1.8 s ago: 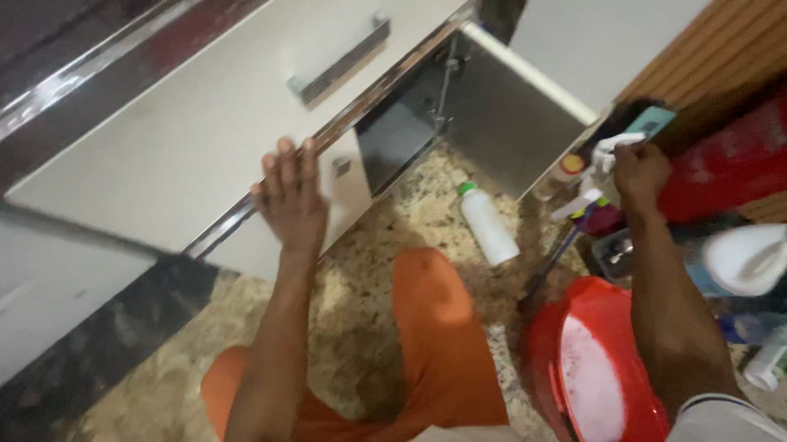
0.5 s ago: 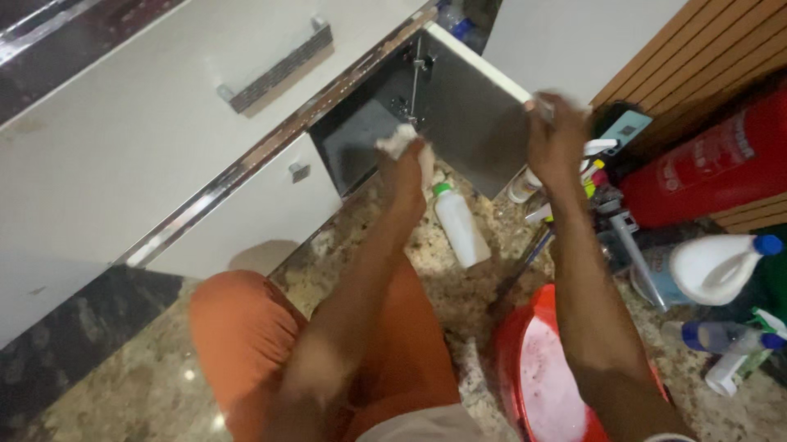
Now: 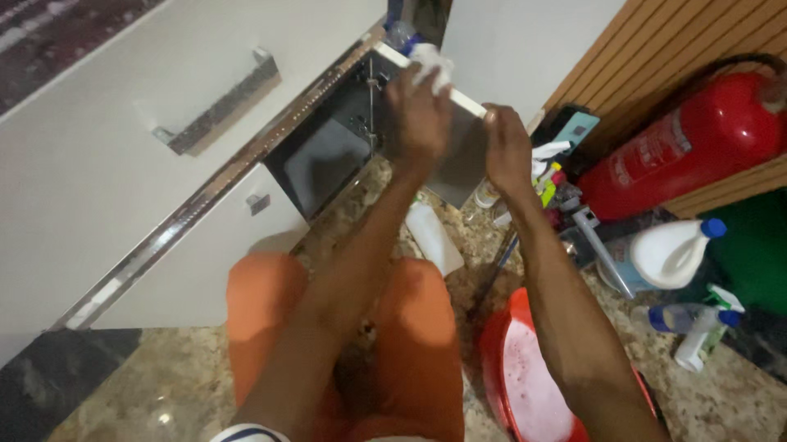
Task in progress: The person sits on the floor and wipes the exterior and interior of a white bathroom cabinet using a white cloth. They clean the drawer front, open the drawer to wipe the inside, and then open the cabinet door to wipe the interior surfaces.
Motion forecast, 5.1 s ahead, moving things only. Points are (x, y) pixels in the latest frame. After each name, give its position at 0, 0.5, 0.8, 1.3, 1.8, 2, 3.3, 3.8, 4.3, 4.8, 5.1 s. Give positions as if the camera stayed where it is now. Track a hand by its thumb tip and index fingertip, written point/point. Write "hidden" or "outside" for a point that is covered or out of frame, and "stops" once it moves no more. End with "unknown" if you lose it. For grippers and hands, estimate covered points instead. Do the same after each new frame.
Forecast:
white cloth: (429, 64) (437, 84) (392, 128) (389, 93) (397, 92) (371, 101) (402, 77) (437, 174) (453, 112) (418, 142) (431, 87)
left hand: (448, 90)/(434, 71) (440, 110)/(435, 85) (385, 116)/(371, 109) (396, 96)/(378, 84) (398, 95)/(382, 88) (370, 95)/(353, 94) (421, 90)/(406, 85) (453, 176)/(446, 184) (459, 128)/(439, 119) (420, 141)/(404, 140) (430, 108)/(415, 87)
right hand: (494, 112)/(488, 108) (524, 106)/(516, 95) (530, 109)/(520, 97) (523, 126)/(525, 109) (511, 121)/(515, 108) (508, 123)/(513, 110) (525, 121)/(515, 108) (525, 126)/(512, 126) (519, 124)/(513, 122) (511, 126)/(512, 125) (517, 129)/(520, 127)

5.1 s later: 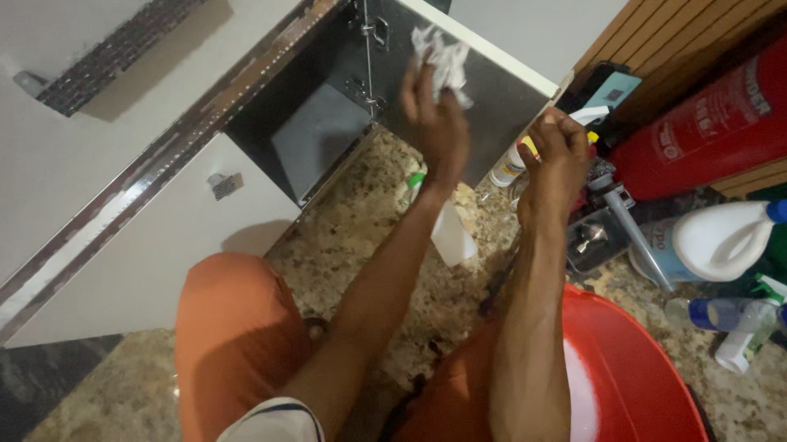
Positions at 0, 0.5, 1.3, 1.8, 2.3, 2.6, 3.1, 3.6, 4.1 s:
white cloth: (443, 64) (396, 125) (523, 98) (434, 174) (330, 99) (343, 104) (358, 47) (351, 70) (347, 68)
left hand: (441, 91)/(423, 64) (393, 126)/(386, 123) (498, 142)/(506, 105) (450, 183)/(440, 175) (346, 110)/(332, 105) (349, 109)/(342, 104) (362, 62)/(346, 49) (335, 43)/(330, 39) (333, 53)/(328, 43)
right hand: (551, 120)/(554, 118) (549, 123)/(552, 121) (551, 126)/(554, 120) (539, 117)/(541, 115) (528, 119)/(543, 118) stops

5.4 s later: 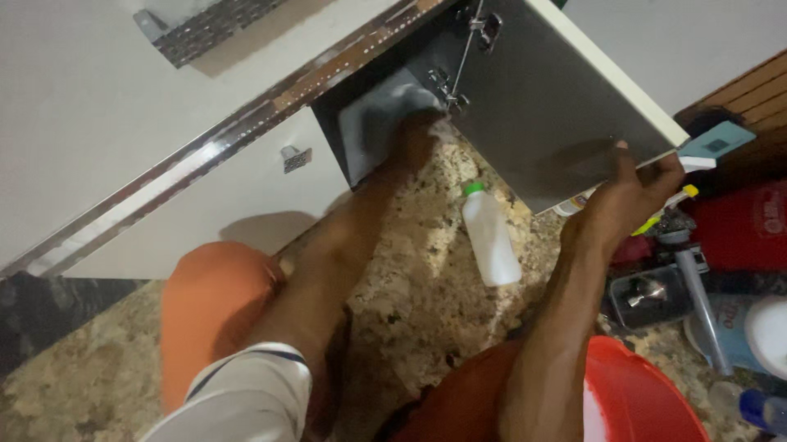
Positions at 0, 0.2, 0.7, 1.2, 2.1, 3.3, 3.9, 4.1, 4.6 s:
white cloth: (430, 115) (420, 105) (423, 125) (381, 108) (380, 105) hidden hidden hidden hidden
left hand: (424, 132)/(423, 116) (408, 123)/(404, 107) (419, 138)/(415, 122) (391, 125)/(383, 111) (383, 179)/(378, 167) (386, 187)/(381, 177) stops
right hand: (619, 148)/(656, 142) (620, 149)/(655, 141) (618, 150)/(652, 139) (628, 135)/(642, 127) (383, 110)/(377, 84) (386, 89)/(382, 75) (395, 92)/(388, 77) (366, 81)/(358, 68) (404, 111)/(391, 98)

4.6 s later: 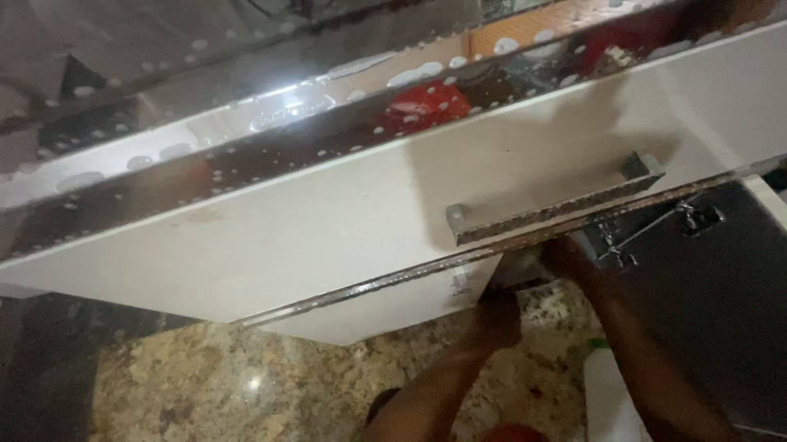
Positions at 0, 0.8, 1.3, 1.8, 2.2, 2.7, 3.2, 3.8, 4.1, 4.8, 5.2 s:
white cloth: hidden hidden hidden hidden hidden hidden (533, 282) (487, 341) (466, 340) (571, 410) outside
left hand: (512, 328)/(506, 313) (521, 328)/(514, 314) (521, 327)/(513, 313) (521, 324)/(512, 311) (521, 333)/(510, 325) (527, 344)/(519, 319) (529, 339)/(525, 318) (477, 389)/(470, 364) (442, 437)/(434, 400) outside/(617, 418) outside
right hand: (544, 250)/(533, 233) (489, 217)/(477, 203) (534, 211)/(526, 196) (485, 225)/(473, 213) (521, 224)/(514, 210) (508, 230)/(503, 216) (541, 277)/(536, 263) (494, 340)/(508, 319) (471, 340)/(494, 326) outside/(601, 415) outside

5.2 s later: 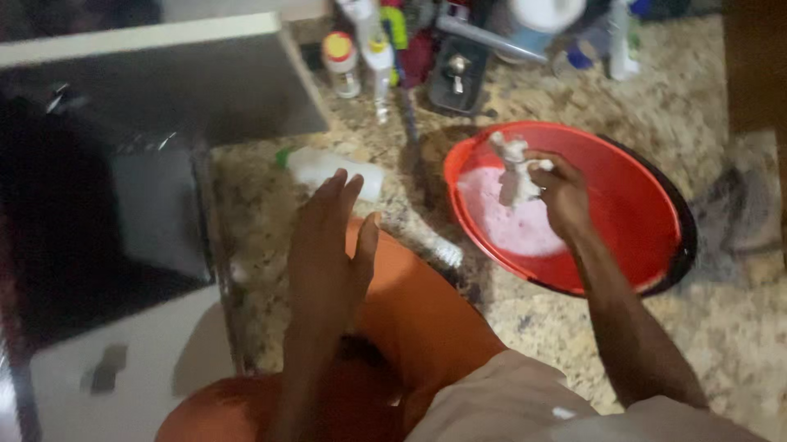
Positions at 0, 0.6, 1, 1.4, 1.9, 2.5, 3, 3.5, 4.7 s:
white cloth: (516, 169) (514, 173) (496, 183) (497, 176) (498, 167) (536, 194) (560, 167) (572, 191) (576, 187)
left hand: (374, 219)/(354, 181) (511, 178)/(510, 163) (506, 156)/(504, 150) (499, 150)/(482, 141) (502, 151)/(486, 143) (516, 158)/(517, 168) (554, 163)/(542, 172) (563, 158)/(540, 165) (565, 162)/(555, 170)
right hand: (532, 177)/(524, 160) (550, 165)/(550, 157) (487, 210)/(488, 205) (516, 225)/(517, 212) (476, 191)/(480, 180) (557, 203)/(562, 177) (560, 166)/(564, 165) (598, 178)/(588, 171) (576, 190)/(577, 180)

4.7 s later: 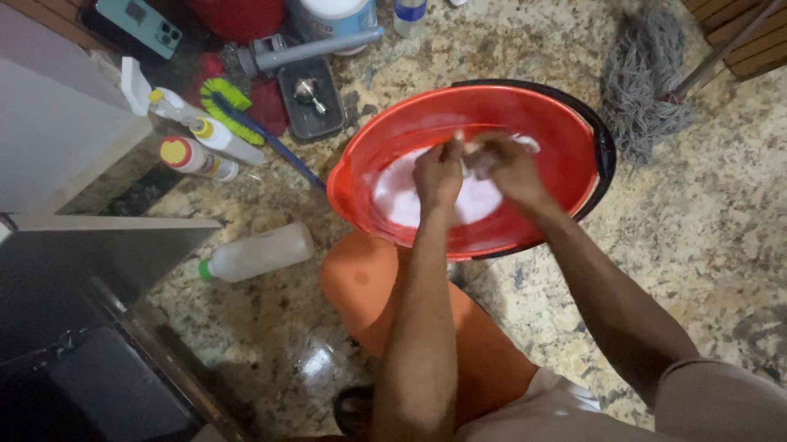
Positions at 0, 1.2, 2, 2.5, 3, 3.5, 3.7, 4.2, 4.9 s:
white cloth: (480, 152) hidden (463, 185) (471, 152) (490, 135) (487, 140) (489, 138) (489, 128) (507, 132)
left hand: (453, 136)/(453, 145) (399, 143)/(387, 145) (450, 145)/(453, 145) (467, 122)/(478, 129) (506, 168)/(476, 137) (496, 124)/(511, 134) (487, 118)/(515, 126) (524, 155)/(514, 165) (532, 161)/(530, 170)
right hand: (483, 155)/(478, 145) (425, 184)/(419, 179) (486, 216)/(474, 204) (487, 130)/(477, 110) (499, 133)/(503, 126) (506, 117)/(482, 127) (491, 109)/(471, 113) (482, 106)/(475, 102) (513, 87)/(489, 94)

